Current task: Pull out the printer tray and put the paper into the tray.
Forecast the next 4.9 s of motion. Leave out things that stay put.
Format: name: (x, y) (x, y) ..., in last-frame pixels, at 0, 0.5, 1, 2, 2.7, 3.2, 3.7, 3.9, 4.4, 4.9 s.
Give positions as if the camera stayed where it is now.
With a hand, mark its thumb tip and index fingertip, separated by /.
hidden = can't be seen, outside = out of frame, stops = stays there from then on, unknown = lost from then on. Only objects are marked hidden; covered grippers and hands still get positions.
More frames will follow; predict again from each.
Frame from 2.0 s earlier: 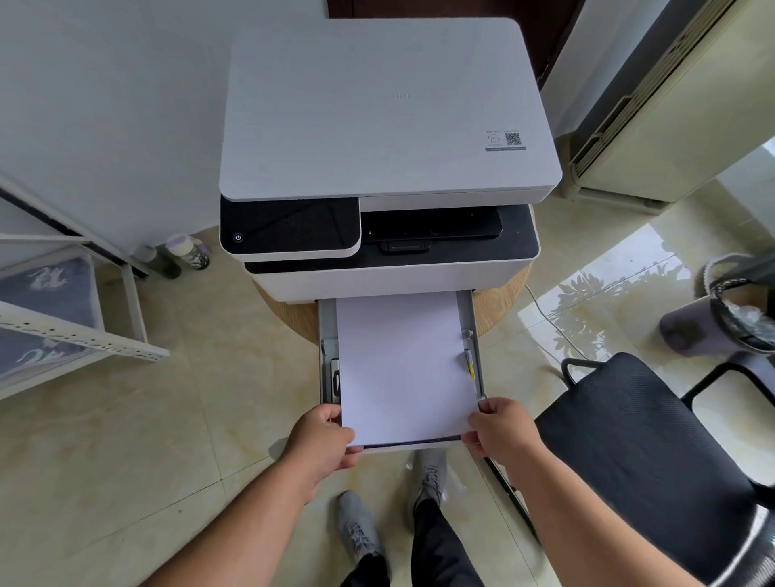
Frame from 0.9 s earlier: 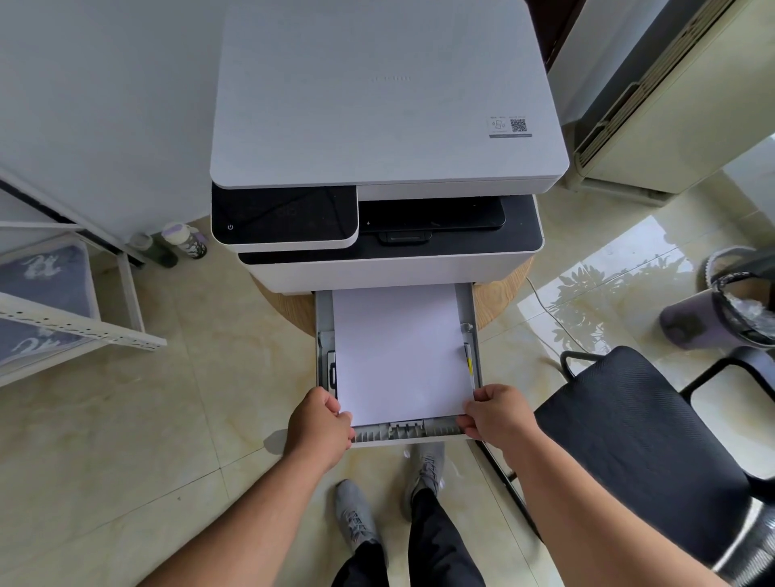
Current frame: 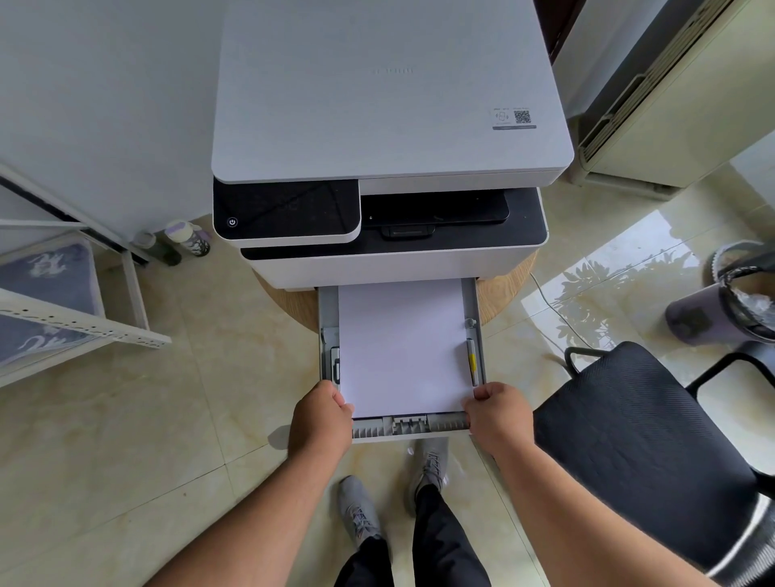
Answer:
left hand: (342, 404)/(339, 409) (380, 448)/(400, 408) (381, 443)/(391, 417) (365, 441)/(379, 418) (352, 434)/(352, 424) (355, 434)/(353, 425) (308, 404)/(313, 381) (320, 391)/(322, 368) (337, 372)/(337, 376) (328, 376)/(334, 381)
right hand: (472, 403)/(466, 401) (426, 449)/(423, 437) (437, 453)/(429, 448) (457, 448)/(463, 431) (480, 458)/(483, 438) (492, 459)/(482, 435) (474, 419)/(472, 387) (515, 388)/(507, 376) (476, 360)/(477, 378) (483, 361)/(484, 378)

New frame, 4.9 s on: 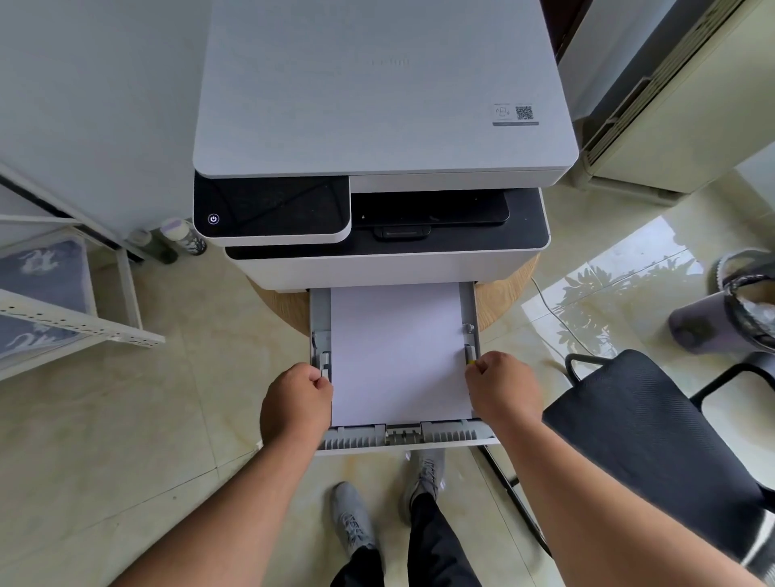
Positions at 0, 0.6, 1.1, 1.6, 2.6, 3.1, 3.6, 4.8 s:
stack of white paper: (400, 353) (400, 353) (400, 353) (400, 353) (400, 344) (400, 339) (399, 334) (398, 311)
grey and white printer paper tray: (398, 369) (398, 369) (398, 369) (398, 368) (399, 359) (399, 354) (399, 349) (397, 324)
left hand: (317, 382)/(324, 387) (325, 377)/(327, 382) (332, 445)/(303, 392) (319, 444)/(309, 401) (318, 428)/(309, 383) (314, 437)/(306, 395) (315, 428)/(306, 386) (316, 369)/(276, 325)
right hand: (480, 369)/(480, 386) (476, 372)/(476, 389) (465, 411)/(494, 368) (487, 440)/(489, 395) (480, 416)/(490, 361) (479, 411)/(490, 358) (480, 405)/(488, 351) (474, 356)/(505, 309)

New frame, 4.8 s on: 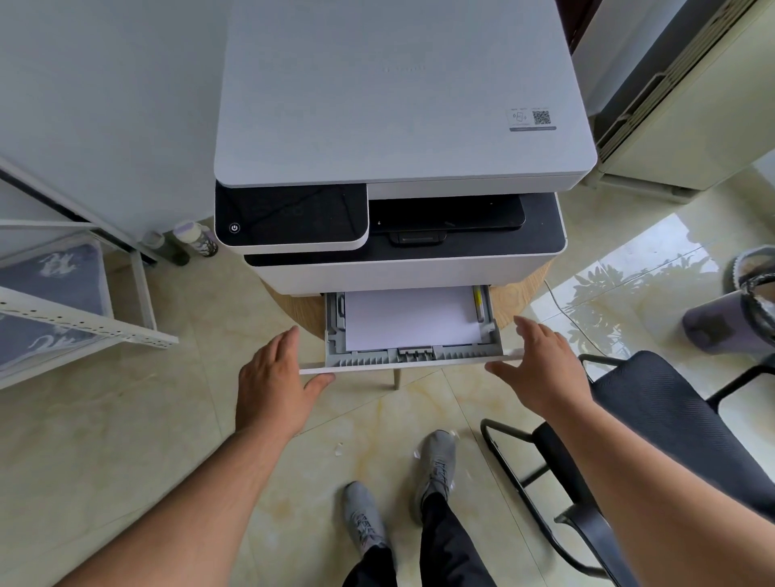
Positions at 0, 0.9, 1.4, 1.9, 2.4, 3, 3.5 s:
stack of white paper: (412, 315) (410, 301) (409, 293) (409, 292) hidden hidden hidden
grey and white printer paper tray: (411, 328) (408, 311) (407, 304) (407, 302) (405, 299) (404, 296) (403, 293)
left hand: (332, 372)/(291, 329) (332, 334)/(281, 294) (333, 317)/(281, 291) (331, 315)/(278, 284) (329, 307)/(276, 285) (325, 302)/(277, 286) (326, 295)/(277, 284)
right hand: (488, 359)/(519, 313) (482, 327)/(526, 279) (481, 312)/(522, 275) (483, 310)/(523, 278) (481, 301)/(522, 273) (484, 295)/(521, 271) (485, 286)/(522, 264)

